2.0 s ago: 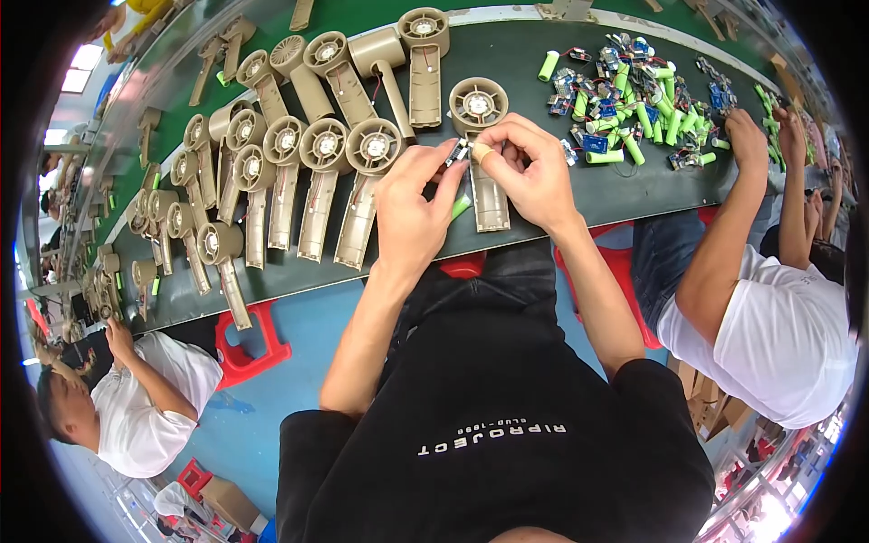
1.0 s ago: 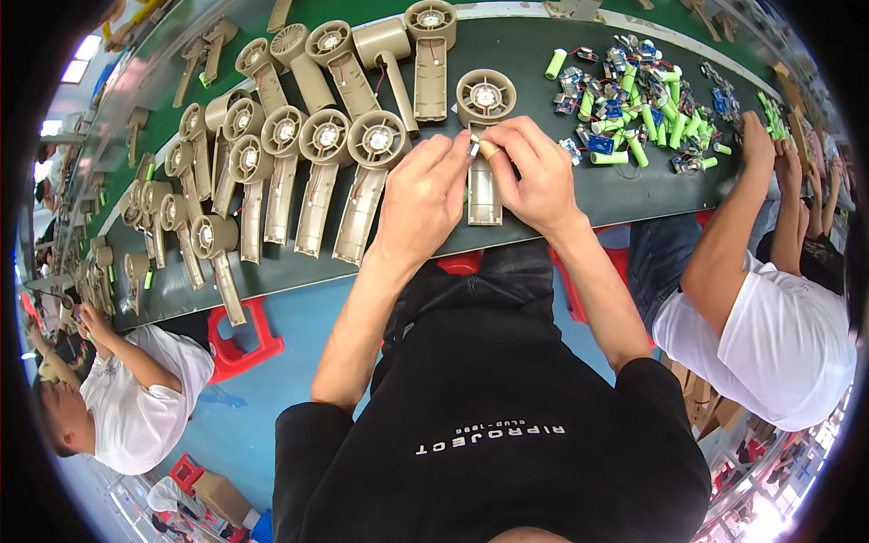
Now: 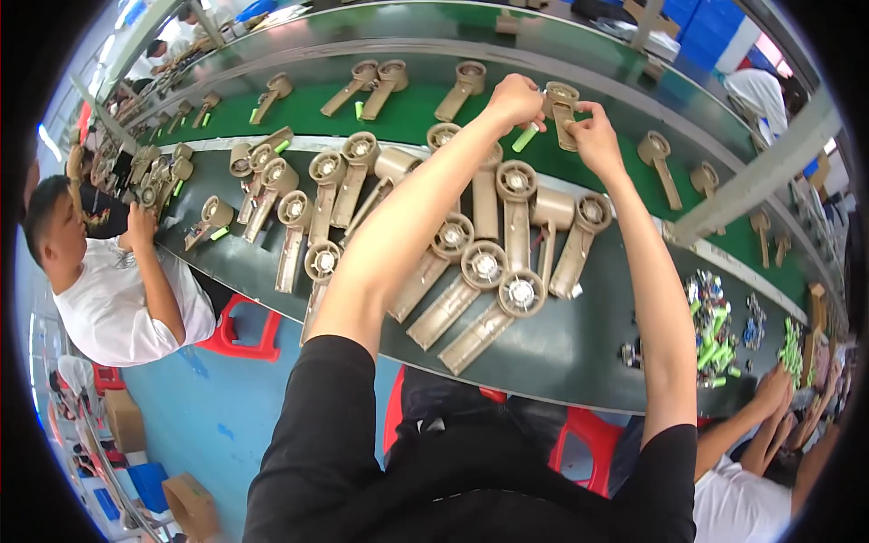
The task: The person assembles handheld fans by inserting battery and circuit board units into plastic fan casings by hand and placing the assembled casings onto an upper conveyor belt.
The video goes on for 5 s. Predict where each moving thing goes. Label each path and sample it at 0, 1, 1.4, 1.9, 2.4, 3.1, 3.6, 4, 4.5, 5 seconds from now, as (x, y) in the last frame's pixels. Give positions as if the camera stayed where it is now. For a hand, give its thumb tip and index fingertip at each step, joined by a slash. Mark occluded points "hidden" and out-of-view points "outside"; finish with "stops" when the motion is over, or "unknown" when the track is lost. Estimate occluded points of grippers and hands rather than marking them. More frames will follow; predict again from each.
beige fan casing: (562, 113) (441, 162) stops
beige fan casing: (463, 88) (541, 188) (589, 315) (598, 331) (618, 334) (597, 329) (596, 336) stops
green battery with circuit board: (530, 129) (375, 105) stops
green battery with circuit board: hidden (631, 356) (630, 352) (707, 364) (615, 355) (585, 336) (578, 335) (583, 337) (584, 336) (584, 343)
left hand: (546, 97)/(541, 98) (485, 244)/(502, 202) (561, 374)/(578, 341) (581, 381)/(573, 348) (609, 364)/(624, 330) (572, 338)/(576, 332) (569, 341)/(580, 321) (565, 342)/(582, 323) (567, 341)/(582, 322) (565, 345)/(584, 330)
right hand: (569, 126)/(580, 111) (673, 295)/(675, 286) (632, 361)/(635, 343) (719, 362)/(730, 343) (607, 364)/(627, 337) (585, 347)/(588, 329) (583, 339)/(586, 334) stops

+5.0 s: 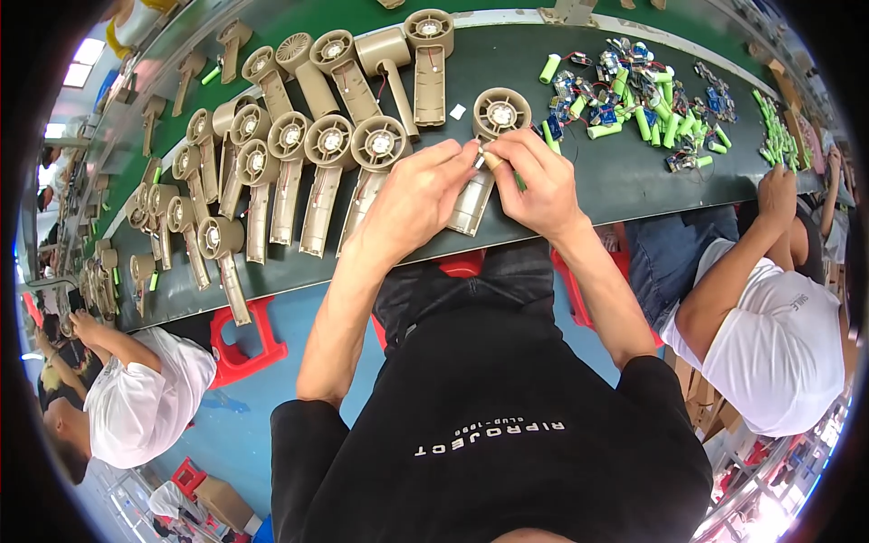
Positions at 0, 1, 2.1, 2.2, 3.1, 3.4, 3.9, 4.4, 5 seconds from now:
beige fan casing: (492, 144) outside (218, 47) stops
beige fan casing: hidden hidden (416, 114) (462, 143) (477, 130) (477, 130) (479, 151) stops
green battery with circuit board: (481, 157) (267, 27) (195, 93) stops
green battery with circuit board: (551, 137) (551, 137) (551, 137) (551, 137) (520, 157) (496, 158) (464, 159) (449, 161) (464, 161)
left hand: (471, 174)/(482, 145) outside (383, 214)/(387, 156) (446, 223)/(451, 172) (506, 152)/(518, 117) (465, 172)/(465, 167) (458, 175)/(455, 167) (453, 169)/(453, 150) (458, 178)/(462, 146)
right hand: (494, 156)/(492, 147) outside (552, 141)/(544, 129) (569, 141)/(564, 127) (552, 146)/(546, 133) (518, 168)/(515, 150) (481, 166)/(470, 147) (471, 171)/(477, 162) (480, 165)/(482, 157)

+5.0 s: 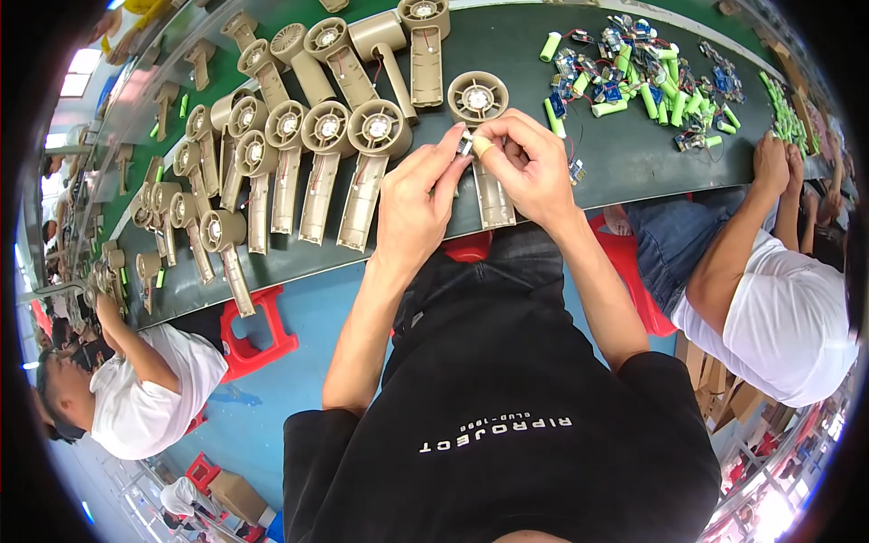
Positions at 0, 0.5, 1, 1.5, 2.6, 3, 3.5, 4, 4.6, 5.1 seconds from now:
beige fan casing: (483, 136) (482, 135) (474, 142) (470, 125) (223, 40) (203, 55) (203, 55) (203, 55) hidden hidden
beige fan casing: hidden hidden hidden hidden (214, 71) (179, 71) (466, 130) (480, 138) stops
green battery with circuit board: (464, 144) (466, 146) (468, 156) (467, 145) (224, 53) hidden hidden hidden hidden hidden
green battery with circuit board: (561, 134) (561, 134) (561, 134) (561, 134) (561, 134) (561, 134) (568, 160) (643, 134) (617, 172) (610, 174)
left hand: (459, 162)/(462, 129) (458, 163)/(465, 126) (459, 173)/(466, 140) (459, 166)/(459, 139) (217, 75)/(217, 84) (175, 87)/(188, 93) (461, 168)/(447, 174) (468, 160)/(451, 153) (584, 167)/(573, 153) (584, 142)/(583, 123)
right hand: (482, 148)/(483, 140) (480, 145)/(484, 134) (485, 151)/(483, 142) (493, 154)/(499, 124) (246, 36)/(253, 29) outside (566, 176)/(592, 155) (645, 140)/(653, 99) (626, 190)/(622, 156) (619, 197)/(623, 166)

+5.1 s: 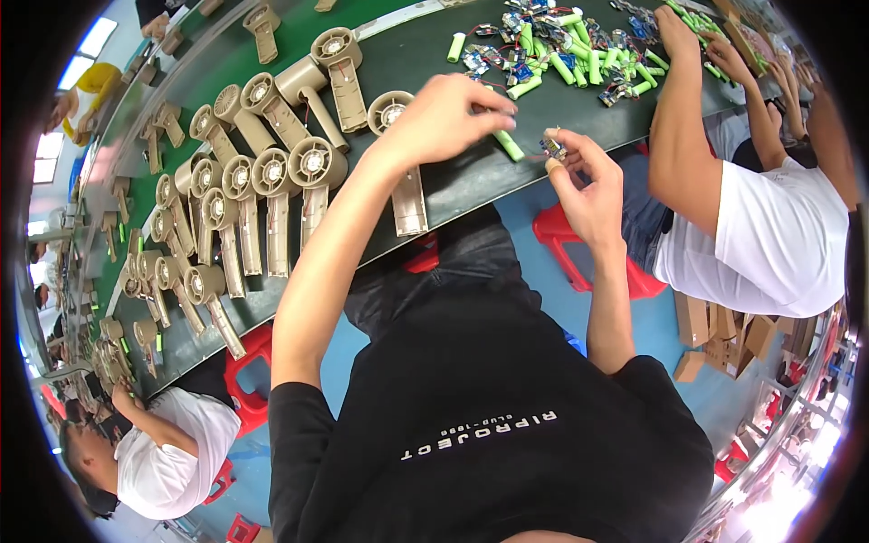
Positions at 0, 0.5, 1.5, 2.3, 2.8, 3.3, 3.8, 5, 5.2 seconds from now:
beige fan casing: (399, 149) (399, 149) (402, 148) (400, 149) (397, 153) (397, 156) (395, 156) (385, 163) (384, 156)
green battery with circuit board: (532, 147) (491, 166) hidden (377, 206) (374, 190) (381, 176) (385, 163) (386, 172) (380, 173)
green battery with circuit board: (486, 100) (439, 78) stops
left hand: (502, 126)/(500, 108) (483, 159)/(482, 120) (414, 177)/(408, 170) (396, 153)/(400, 157) (381, 171)/(373, 151) (392, 176)/(382, 152) (394, 177)/(385, 150) (389, 182)/(389, 150) (388, 178)/(383, 147)
right hand: (552, 167)/(547, 136) (511, 159)/(506, 121) (434, 160)/(426, 149) (422, 162)/(412, 145) (404, 156)/(400, 147) (406, 154)/(403, 146) (405, 154)/(403, 145) (405, 156)/(401, 147) (418, 166)/(425, 143)

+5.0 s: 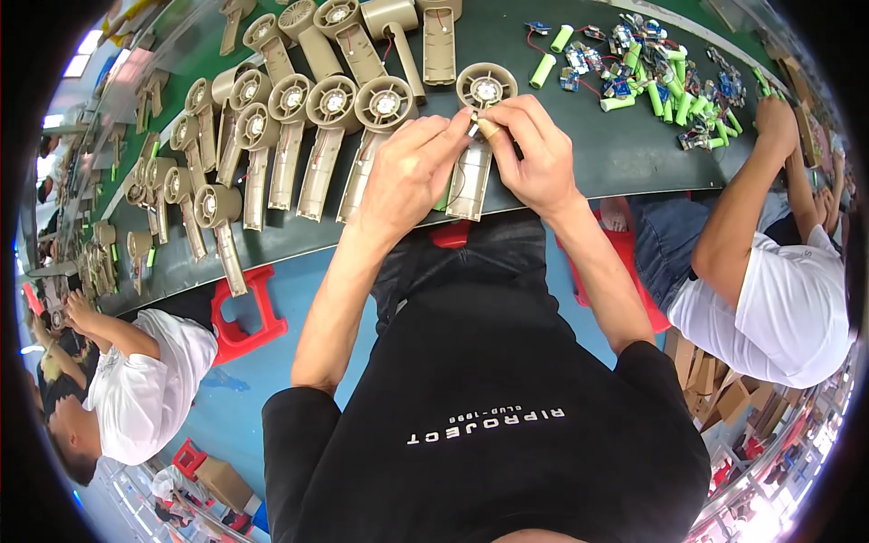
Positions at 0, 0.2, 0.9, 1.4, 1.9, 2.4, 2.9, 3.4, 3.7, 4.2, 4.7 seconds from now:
beige fan casing: (479, 128) (478, 118) (176, 8) (158, 72) (143, 97) stops
beige fan casing: hidden hidden hidden (144, 98) (142, 61) (160, 28) (448, 10) (442, 109) (440, 131) (438, 118) (438, 118)
beige fan casing: hidden hidden hidden outside outside outside outside (504, 111) stops
green battery with circuit board: (468, 136) (461, 134) (196, 26) (143, 107) stops
green battery with circuit board: (542, 62) (542, 62) (542, 62) (542, 62) (542, 62) (542, 62) (542, 62) (543, 53) (555, 50) (523, 160) (501, 157)
left hand: (460, 146)/(473, 112) (460, 141)/(467, 107) outside (163, 87)/(154, 91) (177, 57)/(162, 81) (200, 39)/(186, 53) (451, 111)/(401, 88) (462, 174)/(424, 179) (460, 188)/(414, 193) (482, 156)/(457, 86) (513, 146)/(504, 138)
right hand: (486, 124)/(487, 114) (494, 139)/(510, 117) outside (192, 61)/(203, 50) outside outside (500, 4)/(506, 10) (543, 26)/(547, 9) (572, 34)/(577, 10) (565, 113)/(566, 64) (545, 142)/(544, 129)

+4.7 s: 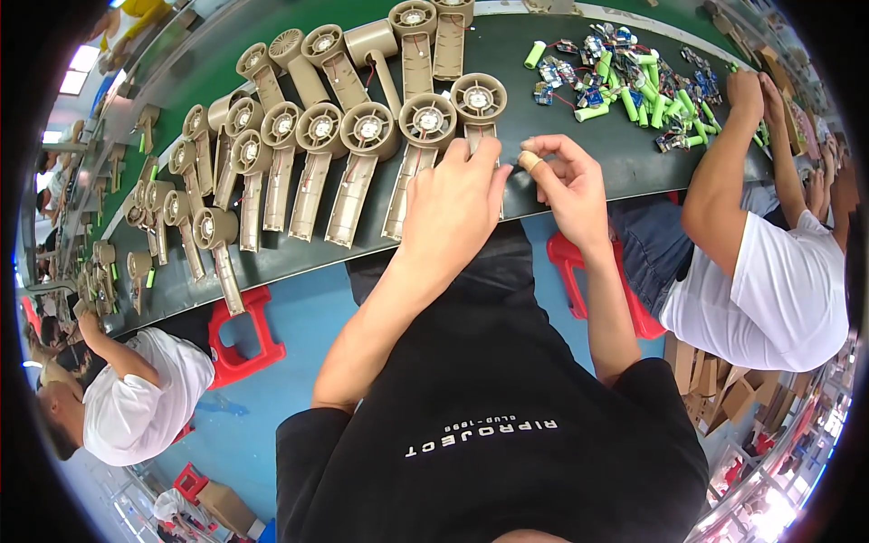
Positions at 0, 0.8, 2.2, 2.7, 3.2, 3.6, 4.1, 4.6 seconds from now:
beige fan casing: (481, 129) (490, 142) (483, 131) outside (266, 8) (254, 15) stops
beige fan casing: hidden hidden hidden outside outside outside (502, 110) (516, 113)
green battery with circuit board: (473, 177) (462, 175) (478, 157) outside (249, 27) (238, 49) stops
green battery with circuit board: hidden hidden hidden (543, 89) (543, 89) (553, 92) (611, 113) (562, 149)
left hand: (492, 166)/(483, 160) (463, 168)/(452, 140) (483, 171)/(469, 136) (279, 7)/outside outside outside (518, 194)/(494, 142) (550, 164)/(541, 135)
right hand: (523, 160)/(522, 149) (492, 147)/(485, 135) (504, 147)/(502, 129) (546, 91)/(549, 82) (545, 109)/(550, 96) (555, 115)/(565, 96) (630, 122)/(629, 108) (587, 172)/(587, 147)

